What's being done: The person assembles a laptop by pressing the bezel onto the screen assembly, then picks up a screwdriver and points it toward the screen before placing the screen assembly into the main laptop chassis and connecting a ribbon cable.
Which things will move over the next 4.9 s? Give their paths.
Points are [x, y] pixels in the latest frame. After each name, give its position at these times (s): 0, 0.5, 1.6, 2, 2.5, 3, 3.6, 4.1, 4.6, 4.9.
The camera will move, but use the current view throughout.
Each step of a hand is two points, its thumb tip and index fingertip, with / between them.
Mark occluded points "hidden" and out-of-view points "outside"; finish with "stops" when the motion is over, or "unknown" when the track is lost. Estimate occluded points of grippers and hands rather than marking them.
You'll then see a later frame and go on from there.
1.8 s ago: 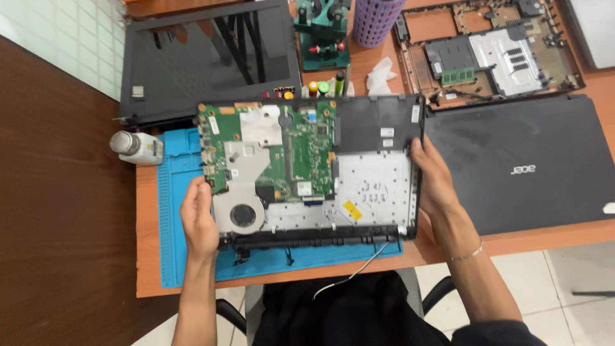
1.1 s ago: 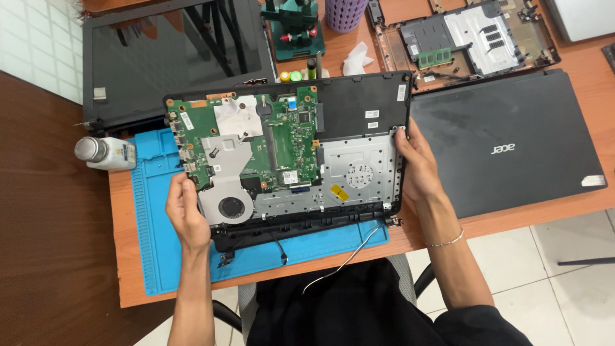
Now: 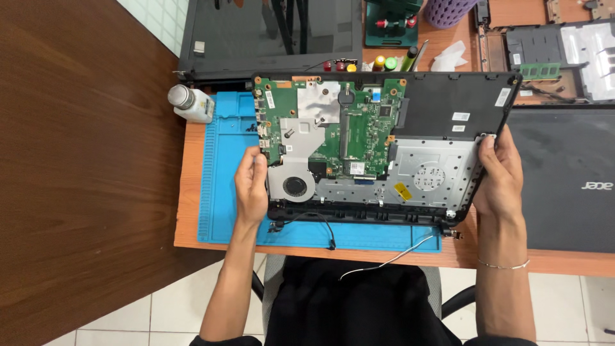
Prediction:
open laptop chassis with green motherboard and fan: [377, 151] [373, 154] [361, 164] [363, 166] [360, 168] [358, 166] [359, 164] [357, 167] [364, 161] [366, 157]
left hand: [262, 156]/[273, 154] [259, 164]/[271, 161] [275, 164]/[268, 163] [279, 162]/[268, 168] [269, 167]/[266, 165] [265, 163]/[264, 159] [261, 161]/[264, 154] [262, 164]/[265, 155] [262, 183]/[264, 172] [273, 221]/[271, 204]
right hand: [486, 135]/[478, 114] [478, 138]/[469, 119] [446, 152]/[462, 137] [443, 158]/[461, 140] [447, 169]/[458, 145] [451, 170]/[457, 143] [452, 167]/[457, 141] [451, 169]/[457, 145] [449, 163]/[463, 137] [355, 187]/[356, 154]

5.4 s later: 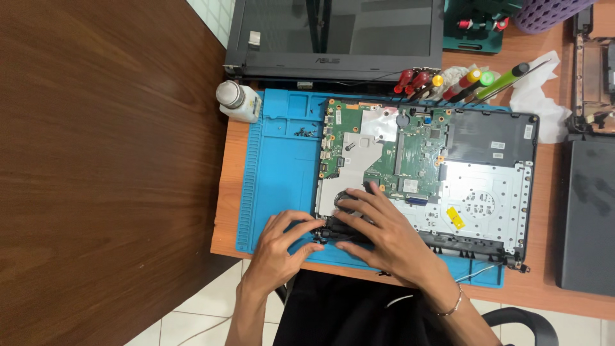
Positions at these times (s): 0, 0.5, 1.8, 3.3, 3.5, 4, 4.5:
left hand: [322, 248]/[321, 223] [323, 244]/[321, 223] [324, 235]/[315, 216] [324, 217]/[315, 222] [326, 213]/[312, 223] [326, 211]/[312, 221] [321, 213]/[313, 218]

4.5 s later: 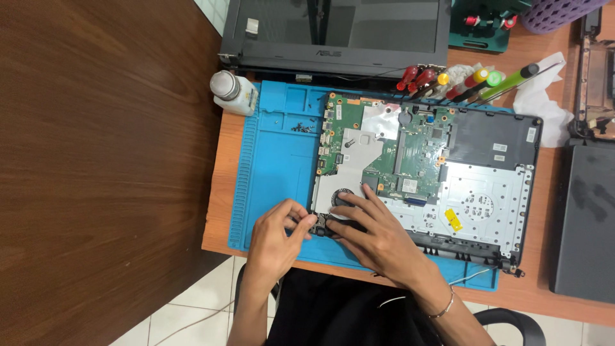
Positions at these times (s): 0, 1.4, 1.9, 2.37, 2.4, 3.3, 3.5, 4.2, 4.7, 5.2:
left hand: [315, 215]/[307, 220] [312, 217]/[305, 224] [314, 230]/[306, 221] [316, 226]/[305, 221] [317, 225]/[306, 220] [323, 219]/[307, 220] [321, 206]/[308, 197] [328, 182]/[332, 174] [335, 202]/[341, 194] [352, 199]/[348, 189]
right hand: [337, 242]/[328, 224] [338, 243]/[323, 226] [339, 240]/[325, 226] [340, 242]/[326, 228] [340, 242]/[326, 227] [346, 244]/[338, 225] [346, 246]/[341, 226] [358, 242]/[355, 220] [369, 239]/[367, 212] [446, 229]/[453, 214]

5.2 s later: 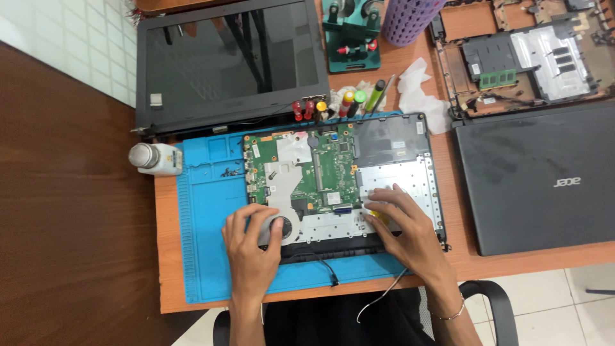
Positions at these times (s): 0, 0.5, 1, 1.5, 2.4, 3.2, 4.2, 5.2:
open laptop chassis with green motherboard and fan: [343, 190] [343, 190] [335, 188] [339, 195] [343, 216] [357, 222] [372, 242] [336, 246]
left hand: [281, 222]/[275, 214] [271, 210]/[263, 202] [243, 204]/[238, 194] [241, 203]/[241, 200] [218, 247]/[239, 230] [157, 227]/[226, 210] [272, 244]/[304, 233] [241, 271]/[250, 247]
right hand: [368, 219]/[367, 204] [423, 197]/[425, 176] [428, 192]/[440, 162] [427, 191]/[432, 163] [513, 235]/[449, 206] [435, 236]/[423, 207] [470, 223]/[445, 199] [425, 123]/[364, 162]

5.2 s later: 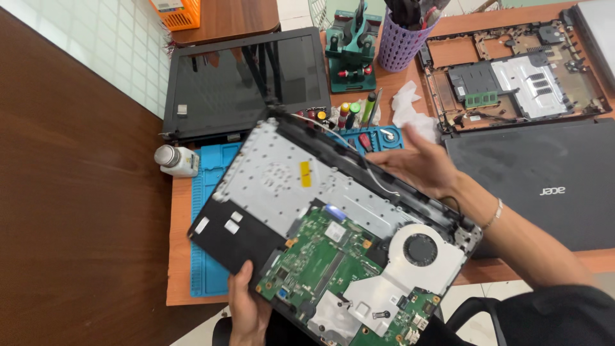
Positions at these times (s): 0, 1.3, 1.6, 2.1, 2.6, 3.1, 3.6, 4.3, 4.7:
open laptop chassis with green motherboard and fan: [334, 240] [342, 202] [341, 212] [335, 209] [335, 203] [329, 203] stops
left hand: [246, 263]/[256, 245] [202, 264]/[254, 225] [238, 218]/[254, 217] [247, 205]/[247, 216] [250, 195]/[246, 214] [247, 197]/[246, 215] [246, 201]/[244, 222] [248, 199]/[243, 220] [257, 189]/[249, 205]
right hand: [409, 125]/[361, 166] [440, 179]/[422, 183] [427, 187]/[411, 186] [404, 183]/[402, 172] [397, 176]/[416, 186] [394, 172]/[415, 186] [396, 172]/[414, 182] [403, 168]/[414, 173] [410, 149]/[412, 153]

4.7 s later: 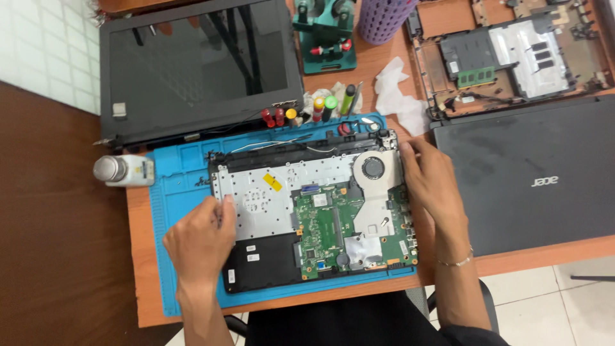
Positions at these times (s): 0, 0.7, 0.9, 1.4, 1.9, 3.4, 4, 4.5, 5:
left hand: [227, 198]/[220, 217] [278, 176]/[276, 180] [245, 179]/[244, 182] [230, 167]/[211, 140] [227, 164]/[216, 146] [226, 163]/[217, 152] [226, 163]/[218, 156] stops
right hand: [402, 144]/[404, 146] [396, 136]/[400, 138] [399, 139]/[409, 132] [255, 177]/[253, 153] [232, 166]/[230, 148] [234, 163]/[231, 153] [234, 165]/[237, 158] [243, 164]/[235, 158] [246, 164]/[235, 159]

